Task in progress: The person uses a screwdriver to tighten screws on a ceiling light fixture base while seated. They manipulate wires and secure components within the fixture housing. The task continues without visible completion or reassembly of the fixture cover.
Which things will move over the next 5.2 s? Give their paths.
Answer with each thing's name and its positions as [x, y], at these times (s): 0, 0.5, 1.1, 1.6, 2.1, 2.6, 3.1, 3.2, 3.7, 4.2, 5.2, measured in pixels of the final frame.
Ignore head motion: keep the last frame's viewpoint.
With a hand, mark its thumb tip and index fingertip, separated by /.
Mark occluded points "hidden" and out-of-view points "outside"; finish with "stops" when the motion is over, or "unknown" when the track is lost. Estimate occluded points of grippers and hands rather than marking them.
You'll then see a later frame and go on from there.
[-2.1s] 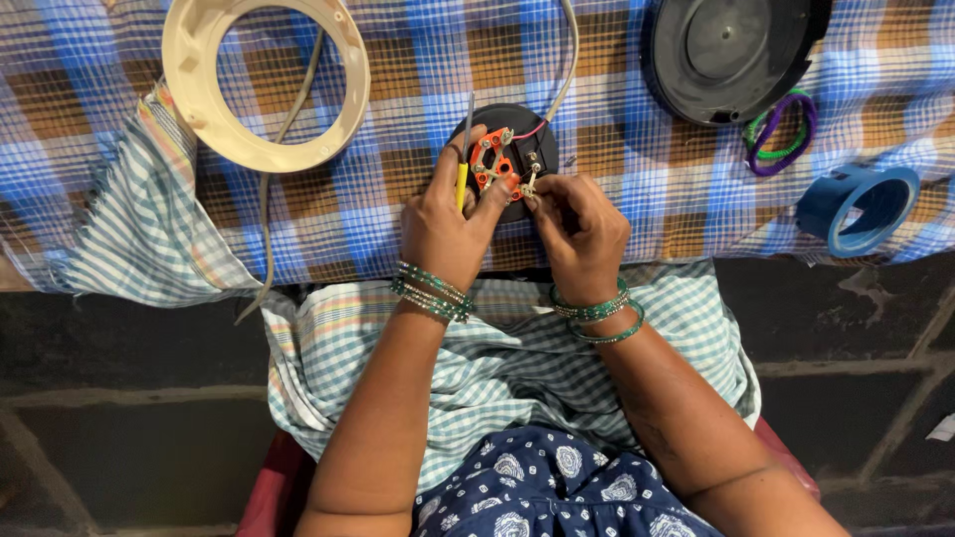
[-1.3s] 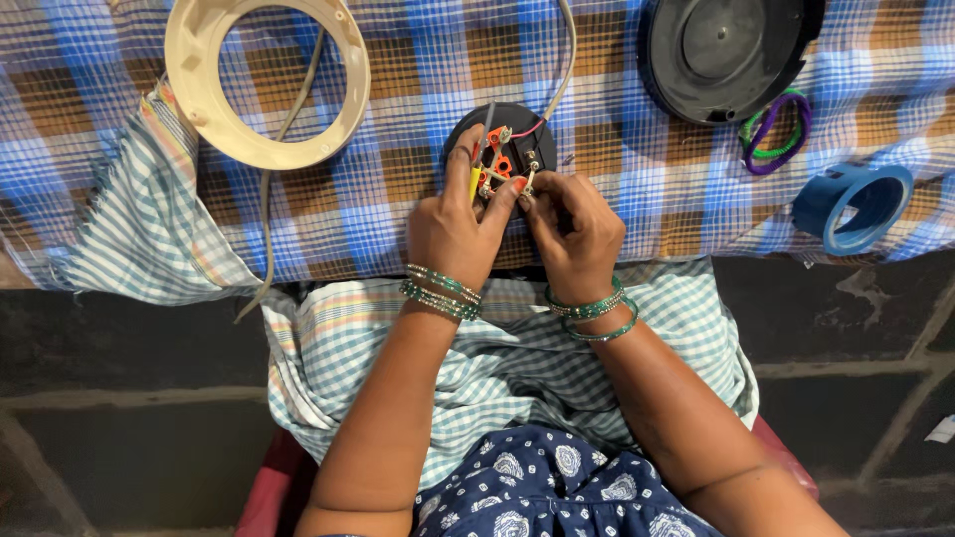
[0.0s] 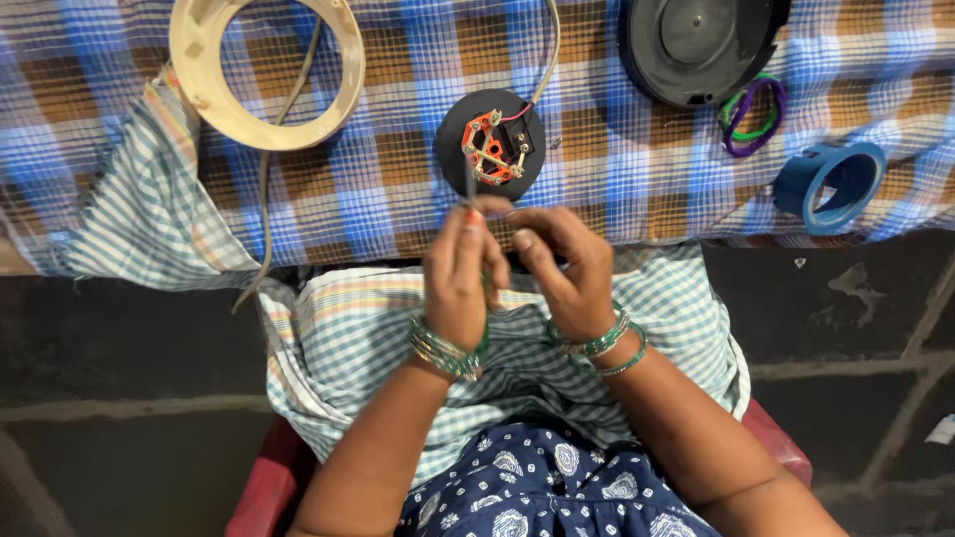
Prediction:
yellow-sleeved screwdriver shaft: [472, 191] [508, 202] [508, 194] [505, 188] [506, 186] [510, 186] [513, 185] [512, 184] [514, 186] [515, 184] [518, 174]
left hand: [469, 215]/[506, 212] [508, 222]/[529, 235] [510, 216]/[525, 226] [506, 210]/[512, 217] [505, 213]/[516, 216] [510, 211]/[517, 214] [512, 210]/[517, 213] [512, 212]/[518, 216] [512, 210]/[518, 217] [515, 207]/[519, 213] [515, 202]/[522, 207]
right hand: [525, 236]/[519, 223] [555, 193]/[546, 167] [544, 200]/[524, 162] [539, 196]/[526, 156] [568, 178]/[561, 147] [564, 142]/[564, 133] [575, 153]/[565, 128] [578, 155]/[566, 127] [566, 152]/[566, 142] [577, 134]/[572, 122] [530, 157]/[528, 148]

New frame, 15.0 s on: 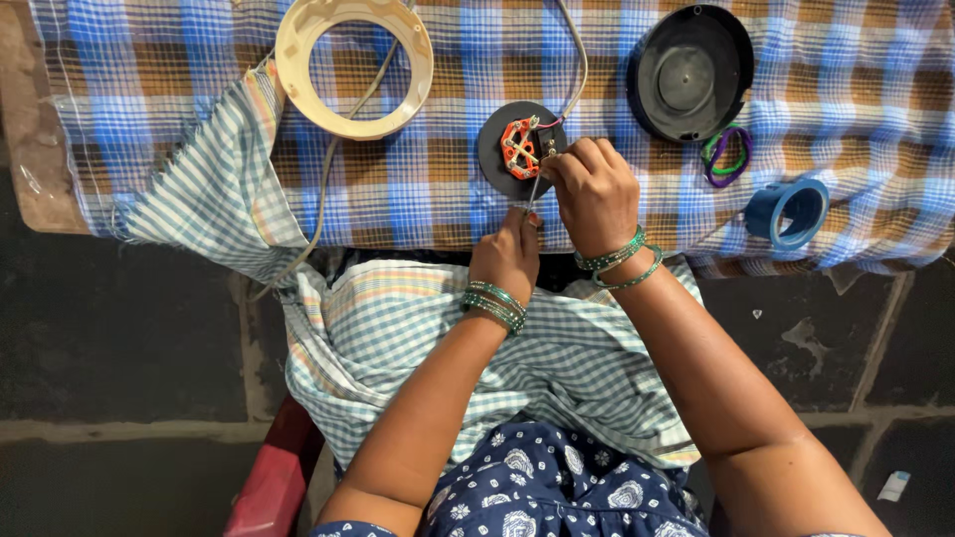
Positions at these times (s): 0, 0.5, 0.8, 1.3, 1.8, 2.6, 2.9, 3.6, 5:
left hand: [531, 217]/[532, 220] [530, 216]/[532, 220] [530, 217]/[531, 222] [531, 217]/[528, 222] [531, 218]/[530, 222] [535, 209]/[549, 221] [535, 208]/[551, 219] [537, 204]/[550, 215] [536, 206]/[541, 213]
right hand: [543, 169]/[550, 164] [539, 166]/[552, 166] [541, 167]/[562, 173] [537, 167]/[556, 170] [557, 162]/[572, 162] [568, 177]/[568, 166] [564, 175]/[559, 163] [566, 154]/[555, 140] [553, 162]/[549, 157]

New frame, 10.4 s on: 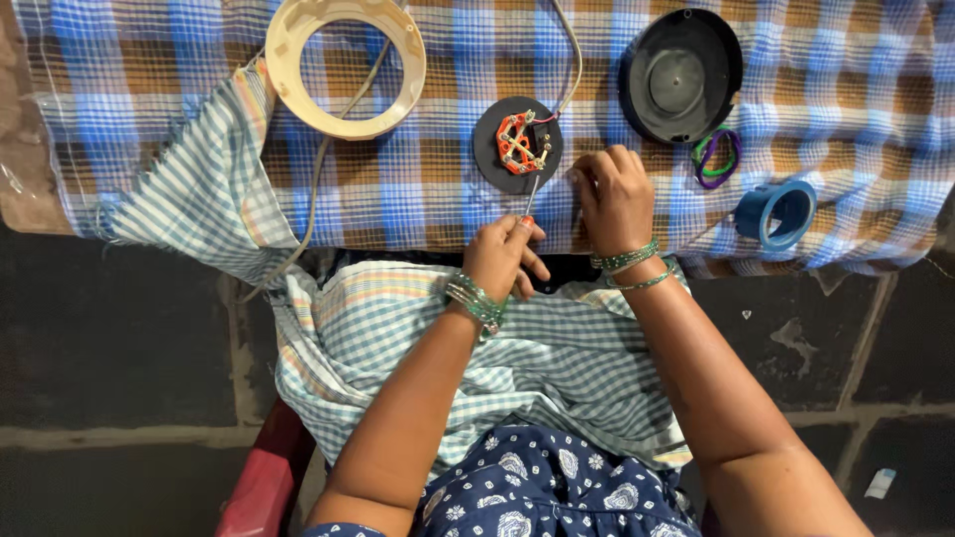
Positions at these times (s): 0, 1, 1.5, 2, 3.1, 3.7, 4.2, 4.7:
yellow-sleeved screwdriver shaft: [531, 198] [508, 210] [541, 204] [633, 193] [652, 142] [710, 180] [737, 164] [645, 187]
green screwdriver handle: hidden [552, 250] [595, 225] [668, 235] [669, 216] [623, 75] [608, 34] [608, 34]
round black base with orange terminal block: [516, 145] [516, 145] [516, 145] [516, 145] [516, 145] [516, 145] [609, 140] [602, 129]
left hand: [525, 220]/[539, 237] [498, 185]/[516, 180] [527, 186]/[540, 189] [496, 176]/[472, 123] [634, 245]/[625, 254] [543, 115]/[558, 79] [567, 186]/[583, 90] [566, 185]/[588, 101]
right hand: [578, 170]/[582, 165] [531, 251]/[542, 205] [560, 229]/[554, 213] [645, 211]/[624, 178] [641, 196]/[640, 163] [715, 173]/[723, 163] [756, 170]/[755, 168] [672, 203]/[670, 193]

